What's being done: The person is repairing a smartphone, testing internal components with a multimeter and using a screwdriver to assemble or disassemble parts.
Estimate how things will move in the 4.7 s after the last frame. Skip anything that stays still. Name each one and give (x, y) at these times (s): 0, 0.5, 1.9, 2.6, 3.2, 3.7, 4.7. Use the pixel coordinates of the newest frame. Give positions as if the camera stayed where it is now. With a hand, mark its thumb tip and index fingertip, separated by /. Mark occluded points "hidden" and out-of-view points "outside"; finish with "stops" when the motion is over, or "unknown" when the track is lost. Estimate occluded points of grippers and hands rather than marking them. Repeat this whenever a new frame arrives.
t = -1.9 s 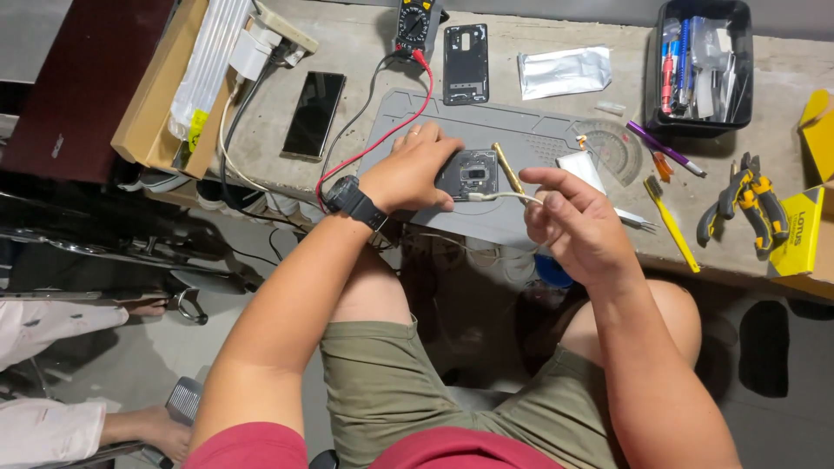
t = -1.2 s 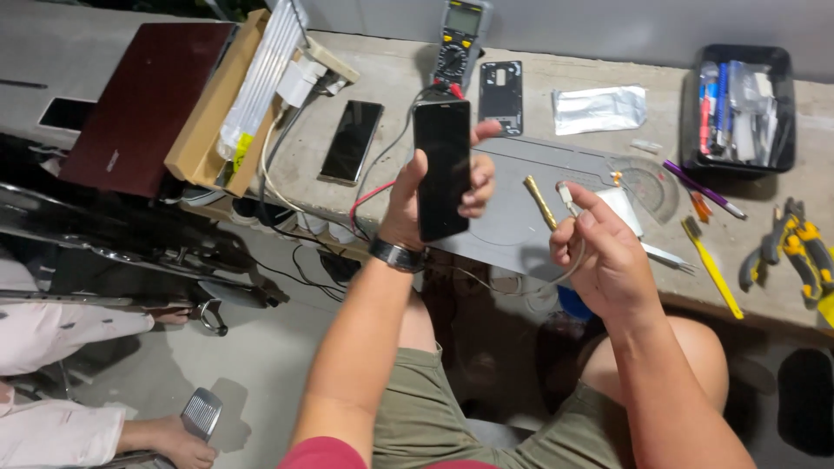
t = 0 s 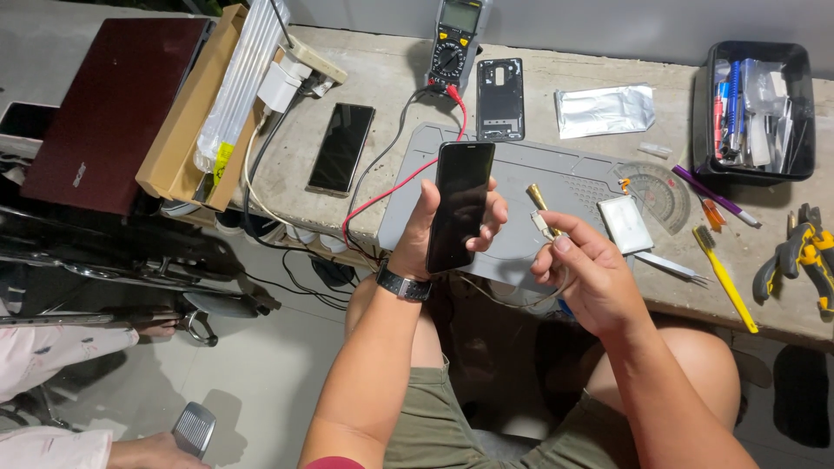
white charging cable: (545, 300) (541, 300) (526, 304) (511, 306) (504, 308) stops
left hand: (425, 183)/(494, 185) (407, 170)/(480, 172) (424, 181)/(497, 187) (432, 187)/(496, 180) (430, 178)/(499, 180) (414, 170)/(487, 156) (420, 171)/(493, 162)
right hand: (560, 242)/(542, 217) (557, 243)/(538, 218) (537, 251)/(529, 233) (509, 264)/(503, 253) (512, 260)/(506, 251) (499, 261)/(496, 254) (503, 264)/(498, 256)

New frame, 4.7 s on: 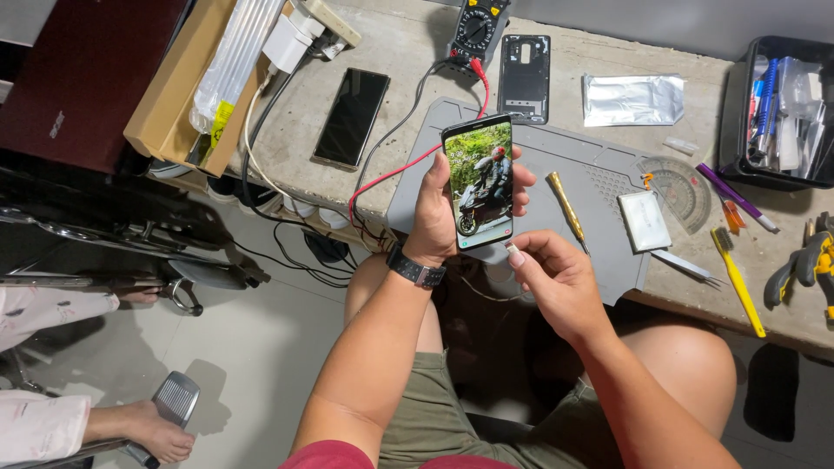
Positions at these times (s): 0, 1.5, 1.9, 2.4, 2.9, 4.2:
left hand: (440, 152)/(518, 148) (456, 165)/(526, 162) (433, 148)/(517, 148) (421, 147)/(504, 138) (421, 150)/(507, 141) (425, 146)/(508, 131)
right hand: (515, 256)/(510, 247) (507, 267)/(505, 254) (517, 257)/(507, 246) (502, 265)/(494, 254) (507, 258)/(499, 256) (509, 255)/(508, 252)

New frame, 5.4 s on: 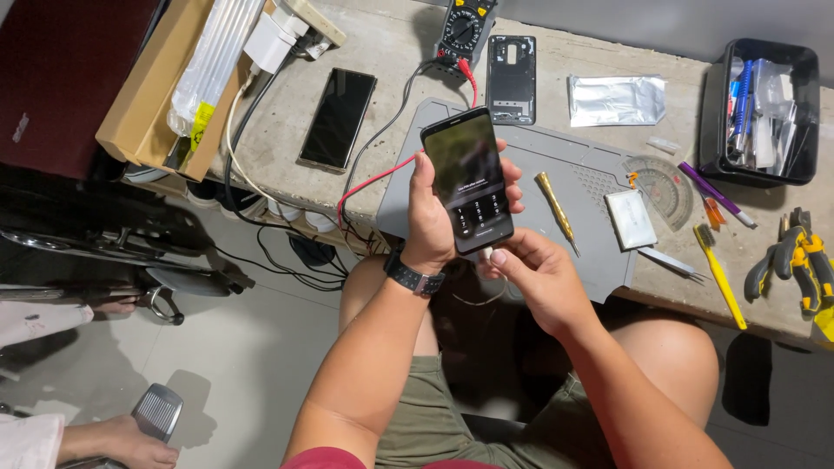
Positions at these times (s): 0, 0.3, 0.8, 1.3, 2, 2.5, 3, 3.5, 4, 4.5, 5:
black smartphone with its back removed: (468, 180) (456, 184) (469, 189) (470, 188) (467, 188) (467, 188) (468, 188) (473, 190) (480, 195) stops
white charging cable: (498, 294) (480, 287) (484, 290) stops
left hand: (421, 155)/(503, 143) (414, 153)/(492, 147) (430, 153)/(505, 152) (434, 150)/(503, 154) (432, 146)/(500, 155) (432, 147)/(500, 155) (431, 148)/(501, 154) (436, 154)/(510, 157) (439, 158)/(513, 161) (443, 164)/(513, 164) (445, 166)/(522, 185)
right hand: (492, 252)/(487, 238) (496, 255)/(495, 224) (495, 256)/(492, 227) (492, 254)/(491, 223) (491, 257)/(491, 223) (491, 258)/(491, 224) (492, 259)/(491, 224) (496, 256)/(493, 230) (512, 247)/(499, 241) (517, 242)/(496, 237) (520, 238)/(496, 239)

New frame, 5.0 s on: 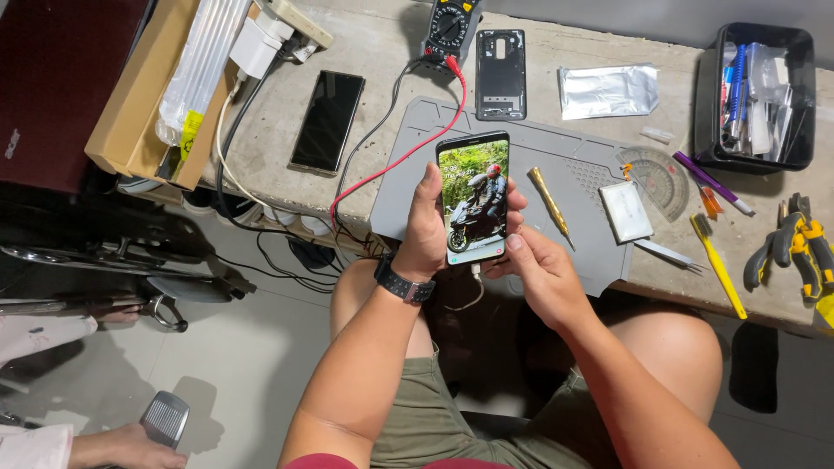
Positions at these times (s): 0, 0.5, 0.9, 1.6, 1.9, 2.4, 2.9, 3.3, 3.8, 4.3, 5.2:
black smartphone with its back removed: (474, 198) (473, 198) (473, 198) (473, 198) (474, 199) (473, 196) (469, 194) (446, 182) (449, 182) (443, 185) (437, 188)
phone back cover: (500, 74) (500, 74) (500, 74) (500, 74) (500, 74) (500, 74) (500, 74) (500, 74) (500, 74) (500, 74) (541, 84)
left hand: (432, 166)/(511, 182) (430, 166)/(512, 184) (431, 167)/(511, 183) (433, 167)/(509, 182) (432, 168)/(507, 181) (430, 164)/(507, 170) (426, 157)/(504, 156) (399, 146)/(479, 142) (405, 149)/(467, 141) (399, 149)/(468, 144) (399, 156)/(462, 146)
right hand: (512, 235)/(488, 237) (512, 237)/(489, 240) (512, 236)/(488, 239) (513, 237)/(489, 241) (511, 237)/(487, 240) (513, 237)/(489, 240) (511, 237)/(487, 240) (499, 246)/(495, 215) (484, 260)/(488, 221) (516, 123)/(522, 112) (548, 101)/(548, 94)

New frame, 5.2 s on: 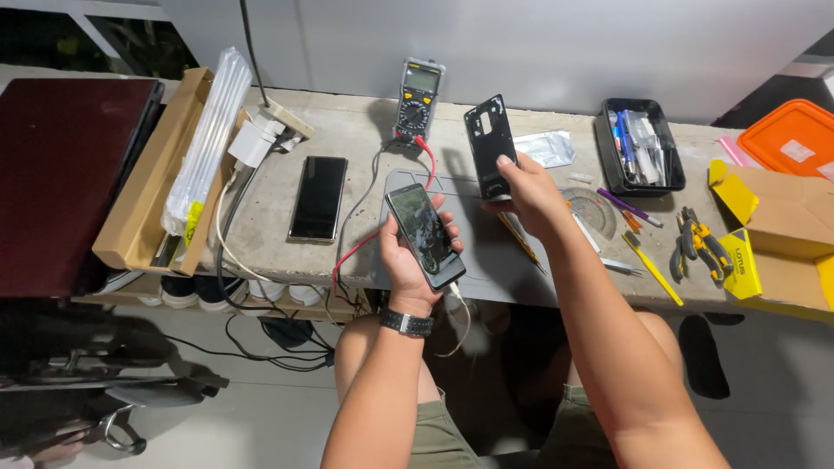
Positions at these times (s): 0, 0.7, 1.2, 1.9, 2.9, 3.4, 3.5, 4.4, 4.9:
black smartphone with its back removed: (425, 236) (427, 235) (414, 233) (390, 236) (407, 238) (404, 235) (404, 235) (411, 242) (412, 239)
white charging cable: (467, 326) (463, 326) (459, 319) (445, 296) (458, 323) (451, 324) (451, 325) (442, 331) (451, 331)
phone back cover: (493, 146) (507, 214) (494, 224) (462, 235) (462, 223) (460, 224) (459, 225) (471, 226) (488, 231)
left hand: (390, 213)/(440, 199) (390, 207)/(443, 198) (373, 211)/(423, 194) (347, 223)/(390, 190) (369, 220)/(411, 195) (369, 215)/(416, 195) (368, 215)/(419, 195) (373, 226)/(436, 199) (376, 218)/(437, 195)
right hand: (501, 158)/(497, 153) (541, 223)/(499, 220) (511, 227)/(505, 213) (453, 315)/(455, 268) (454, 272)/(455, 256) (454, 266)/(472, 232) (461, 258)/(475, 228) (477, 253)/(488, 232) (531, 244)/(506, 228)

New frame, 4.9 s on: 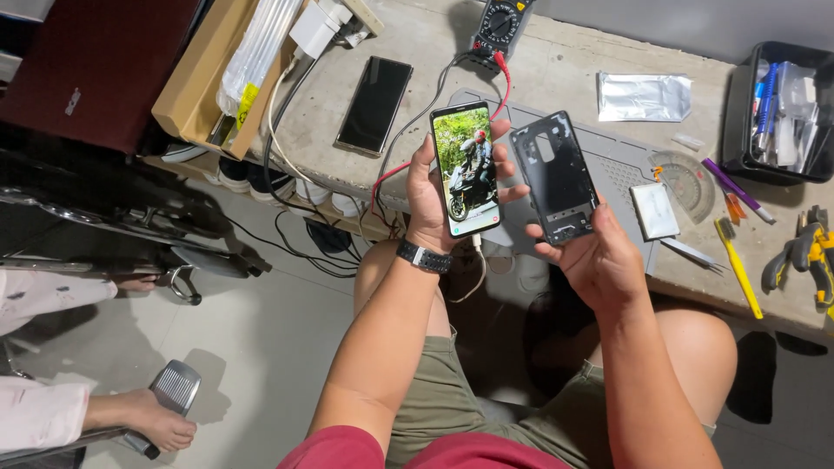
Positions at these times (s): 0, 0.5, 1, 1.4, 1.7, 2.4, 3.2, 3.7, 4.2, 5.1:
black smartphone with its back removed: (465, 169) (472, 171) (485, 176) (496, 178) (485, 175) (482, 172) (484, 172) (503, 176) (507, 182) (492, 179)
white charging cable: (482, 276) (487, 274) (494, 279) (500, 277) (496, 276) (496, 276) (503, 274) (524, 287) (537, 293) (518, 302)
phone back cover: (555, 179) (562, 185) (542, 206) (558, 198) (564, 199) (580, 200) (567, 205) (578, 201) (592, 204) (554, 214)
left hand: (431, 137)/(507, 125) (438, 139)/(514, 127) (455, 143)/(529, 136) (463, 145)/(540, 140) (455, 138)/(525, 135) (448, 137)/(518, 132) (454, 134)/(504, 129) (468, 143)/(512, 152) (515, 148)/(474, 134) (492, 147)/(505, 155)
right hand: (601, 205)/(577, 181) (609, 214)/(582, 189) (608, 220)/(551, 199) (591, 218)/(550, 197) (595, 219)/(553, 195) (607, 225)/(571, 195) (591, 234)/(566, 194) (607, 231)/(572, 198) (620, 239)/(585, 196) (575, 263)/(554, 202)

